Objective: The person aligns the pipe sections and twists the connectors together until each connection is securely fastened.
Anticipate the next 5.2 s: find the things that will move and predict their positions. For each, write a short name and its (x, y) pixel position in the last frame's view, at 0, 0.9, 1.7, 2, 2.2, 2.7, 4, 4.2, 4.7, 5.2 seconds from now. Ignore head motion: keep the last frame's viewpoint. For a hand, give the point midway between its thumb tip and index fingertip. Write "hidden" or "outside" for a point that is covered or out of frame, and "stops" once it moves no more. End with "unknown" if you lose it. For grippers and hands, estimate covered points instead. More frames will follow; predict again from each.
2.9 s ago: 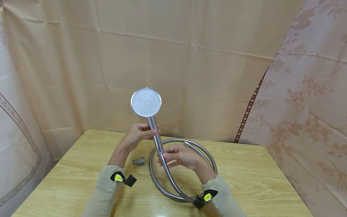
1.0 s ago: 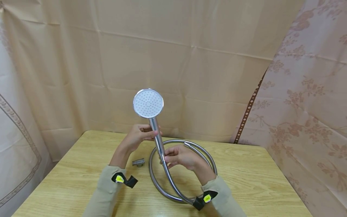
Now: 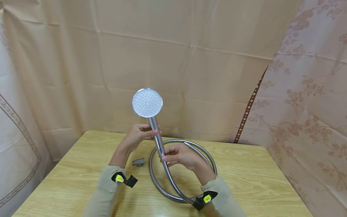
chrome handheld shower head: (150, 115) (149, 114) (149, 115) (150, 115) (148, 115) (148, 115) (148, 115) (148, 115) (144, 114) (142, 114)
left hand: (160, 131) (159, 131) (159, 131) (159, 131) (158, 131) (158, 131) (157, 129) (157, 129) (153, 127) (150, 127)
right hand: (162, 158) (162, 159) (161, 161) (161, 160) (160, 159) (159, 159) (158, 157) (158, 158) (158, 158) (154, 159)

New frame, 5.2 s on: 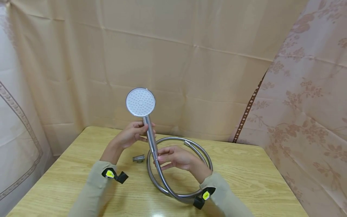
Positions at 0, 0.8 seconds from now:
chrome handheld shower head: (144, 113) (135, 121)
left hand: (152, 126) (144, 131)
right hand: (157, 158) (150, 161)

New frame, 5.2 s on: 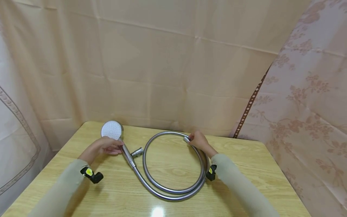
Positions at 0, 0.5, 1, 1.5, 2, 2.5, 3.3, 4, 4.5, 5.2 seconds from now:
small metal T-connector: (137, 153) (137, 153) (137, 153) (137, 153) (137, 153) (137, 153) (137, 153) (137, 154) (138, 152) (140, 143)
left hand: (124, 146) (124, 146) (124, 147) (123, 148) (121, 147) (132, 143) (142, 149) (141, 153) (141, 153) (144, 142)
right hand: (189, 142) (187, 143) (188, 143) (189, 142) (189, 142) (188, 141) (188, 139) (188, 136) (187, 134) (188, 132)

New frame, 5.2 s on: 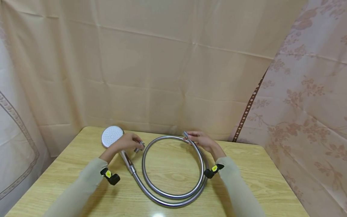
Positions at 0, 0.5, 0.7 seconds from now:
small metal T-connector: (139, 146) (148, 133) (152, 127)
left hand: (144, 146) (149, 130) (151, 125)

